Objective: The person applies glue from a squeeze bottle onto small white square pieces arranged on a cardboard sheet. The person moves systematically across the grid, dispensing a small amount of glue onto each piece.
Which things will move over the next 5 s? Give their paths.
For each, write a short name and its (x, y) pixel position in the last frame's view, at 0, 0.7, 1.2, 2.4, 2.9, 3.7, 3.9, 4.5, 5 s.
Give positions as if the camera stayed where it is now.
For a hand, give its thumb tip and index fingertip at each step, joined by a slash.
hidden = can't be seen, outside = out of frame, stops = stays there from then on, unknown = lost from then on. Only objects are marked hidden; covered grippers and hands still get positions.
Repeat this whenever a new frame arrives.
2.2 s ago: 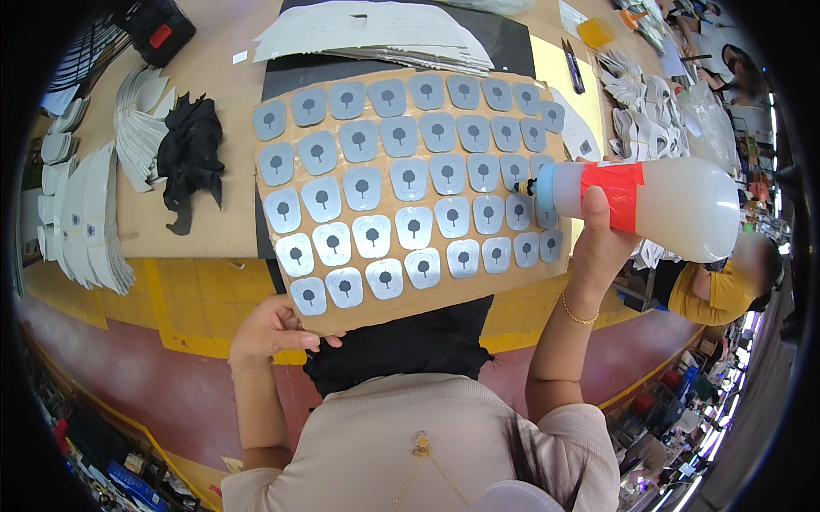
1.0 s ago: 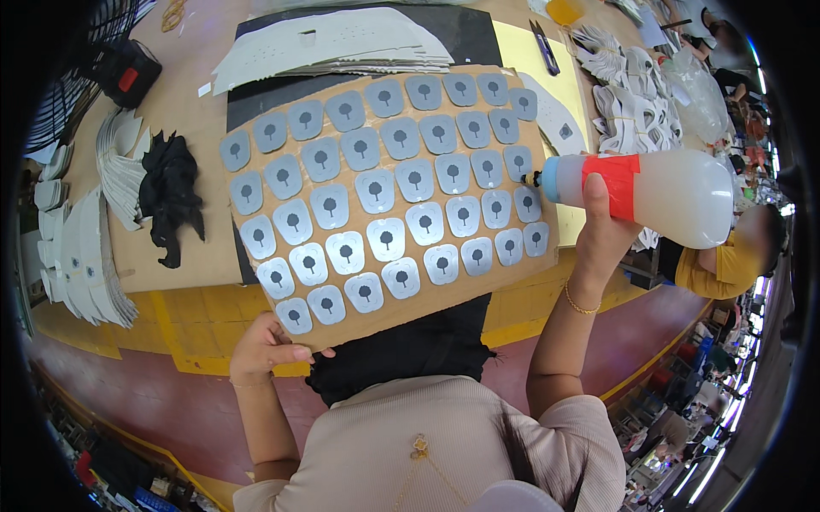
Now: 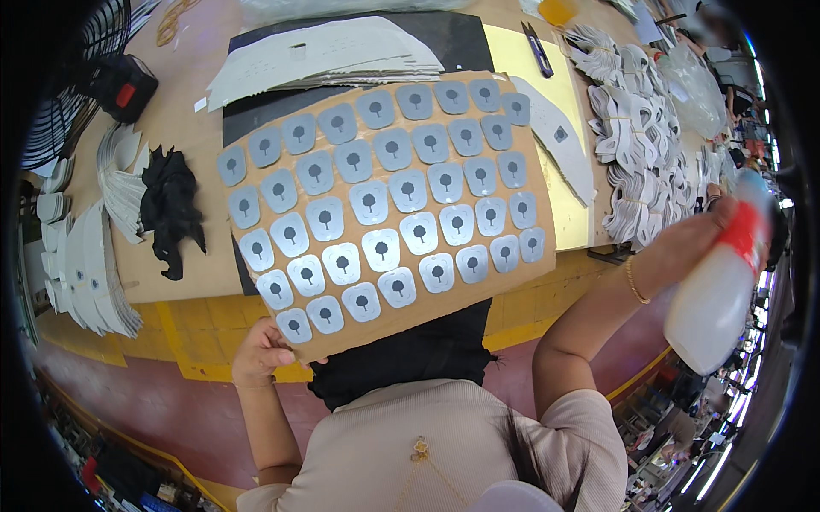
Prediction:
translucent glue squeeze bottle with red tape and blue cap: (728, 271) (651, 197) (641, 184) (632, 128) (603, 113) (603, 147) (613, 143) (623, 135) (596, 109)
left hand: (290, 363)/(311, 328) (271, 366)/(312, 339) stops
right hand: (727, 192)/(752, 224) (615, 196)/(635, 170) (604, 189)/(622, 161) (611, 129)/(599, 110) (552, 126)/(566, 101) (569, 163)/(572, 137) (576, 157)/(578, 135) (590, 142)/(593, 113) (552, 121)/(565, 97)

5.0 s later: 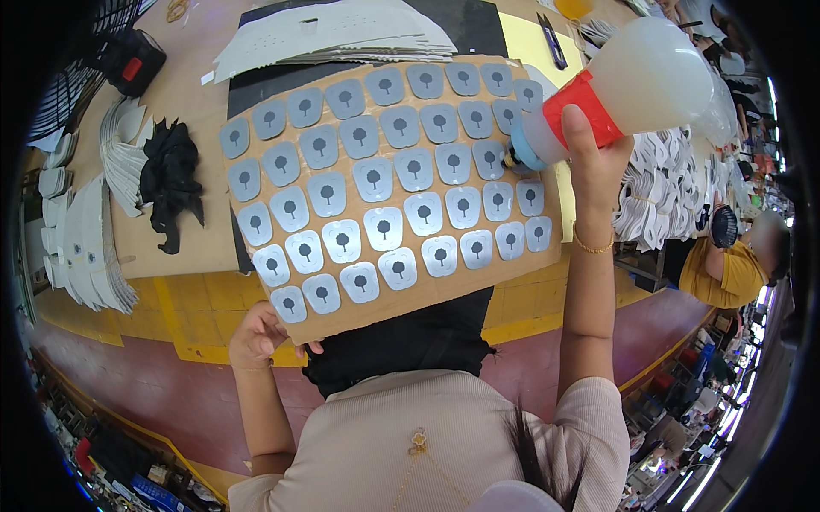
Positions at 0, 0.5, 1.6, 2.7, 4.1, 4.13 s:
translucent glue squeeze bottle with red tape and blue cap: (611, 100) (609, 93) (610, 147) (606, 127) (615, 92) (610, 95)
right hand: (567, 108)/(580, 87) (563, 99)/(572, 78) (558, 171)/(575, 130) (570, 145)/(575, 109) (650, 95)/(582, 57) (631, 94)/(583, 59)

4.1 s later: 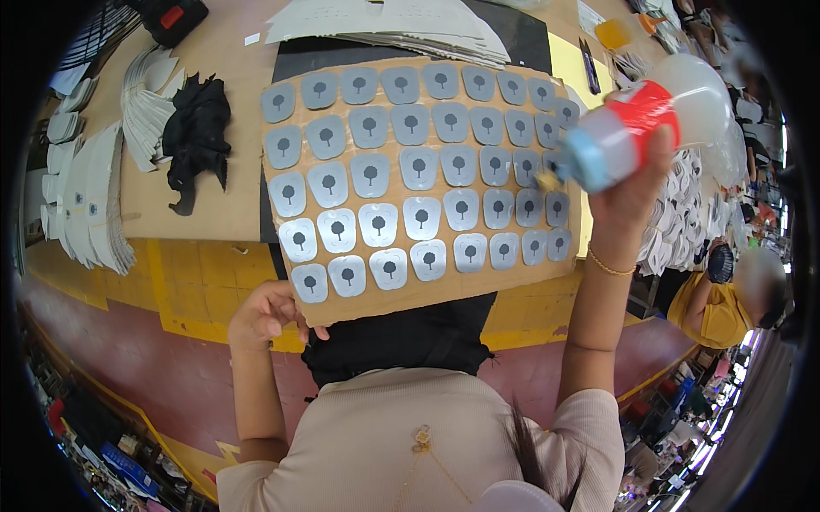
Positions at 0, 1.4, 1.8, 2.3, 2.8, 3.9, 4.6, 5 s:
translucent glue squeeze bottle with red tape and blue cap: (647, 123) (607, 123) (593, 132) (593, 129) (591, 125) (547, 131) (556, 75) (552, 66)
right hand: (666, 126)/(626, 87) (567, 143)/(574, 110) (548, 161)/(558, 119) (538, 159)/(562, 113) (552, 151)/(558, 107) (520, 165)/(518, 111) (494, 101)/(518, 62) (495, 91)/(512, 65)

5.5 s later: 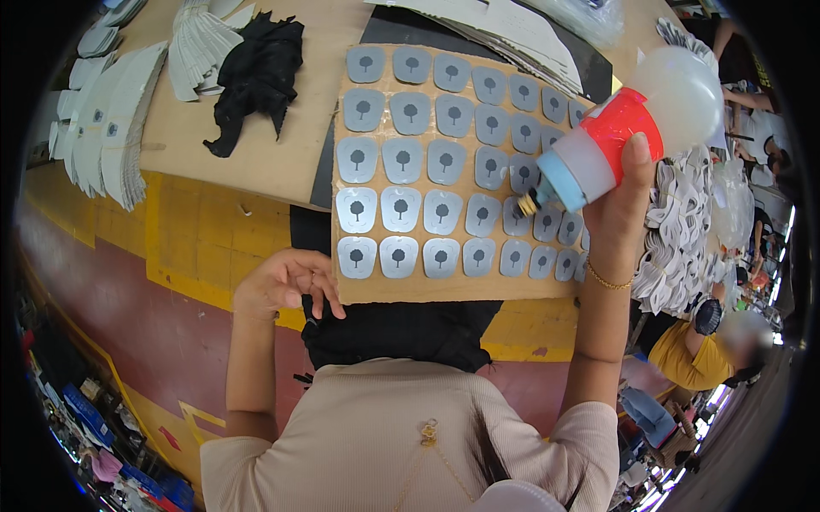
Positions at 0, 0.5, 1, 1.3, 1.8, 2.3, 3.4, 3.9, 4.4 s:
translucent glue squeeze bottle with red tape and blue cap: (632, 124) (606, 113) (600, 105) (593, 113) (588, 148) (604, 151) (569, 143) (563, 130) (538, 121)
left hand: (293, 305)/(337, 272) (290, 303)/(338, 272) (286, 305)/(338, 270) (286, 306)/(337, 271) (288, 303)/(337, 271) (290, 304)/(338, 272) (303, 309)/(346, 287) stops
right hand: (635, 134)/(605, 100) (549, 128)/(569, 95) (543, 121)/(558, 91) (576, 130)/(563, 104) (529, 181)/(551, 136) (553, 179)/(572, 134) (497, 184)/(528, 128) (498, 168)/(522, 116) (507, 161)/(502, 115)

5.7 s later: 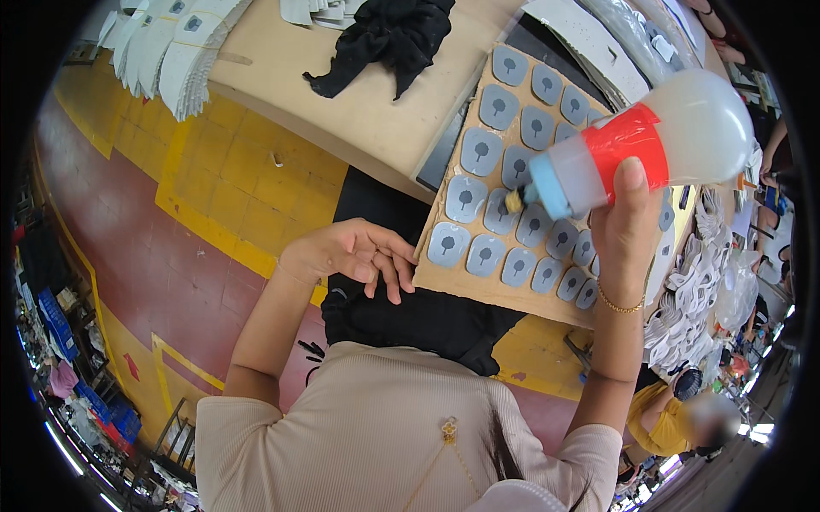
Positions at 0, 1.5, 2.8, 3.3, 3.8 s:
translucent glue squeeze bottle with red tape and blue cap: (643, 145) (631, 88) (628, 118) (669, 132) (668, 130)
left hand: (369, 275)/(413, 261) (392, 211)/(403, 211) stops
right hand: (622, 159)/(614, 115) (585, 102)/(582, 67) (665, 127)/(600, 82) (627, 141)/(637, 109) (638, 136)/(631, 116)

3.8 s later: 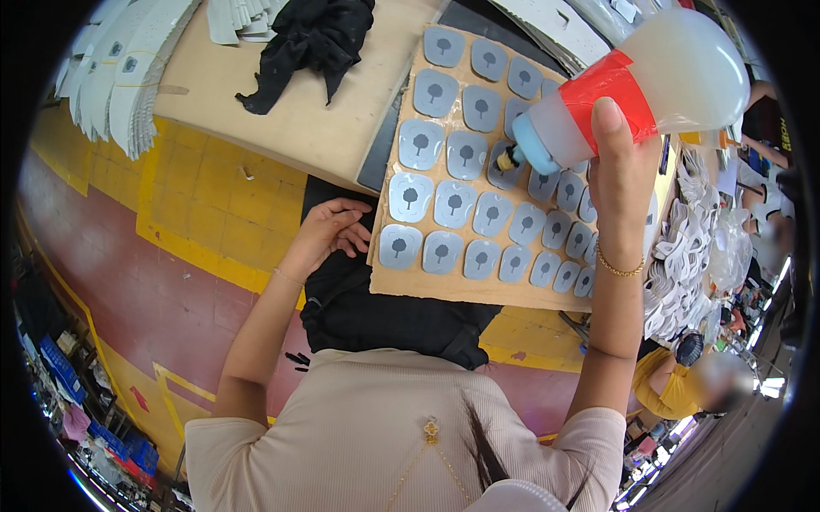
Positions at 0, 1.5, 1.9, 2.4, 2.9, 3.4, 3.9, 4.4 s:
translucent glue squeeze bottle with red tape and blue cap: (634, 92) (700, 254) (707, 260) (700, 242) (709, 246) (689, 220) (696, 212) (701, 203)
left hand: (355, 210)/(366, 208) (337, 297)/(360, 293) (343, 311)/(376, 300) (350, 316)/(380, 304) (355, 314)/(384, 295) (355, 317)/(383, 301) (357, 317)/(383, 301) (353, 316)/(376, 305)
right hand: (596, 102)/(590, 82) (675, 227)/(686, 225) (688, 235)/(698, 227) (673, 219)/(685, 210) (684, 225)/(694, 208) (651, 201)/(666, 187) (655, 195)/(669, 174) (659, 185)/(672, 162)

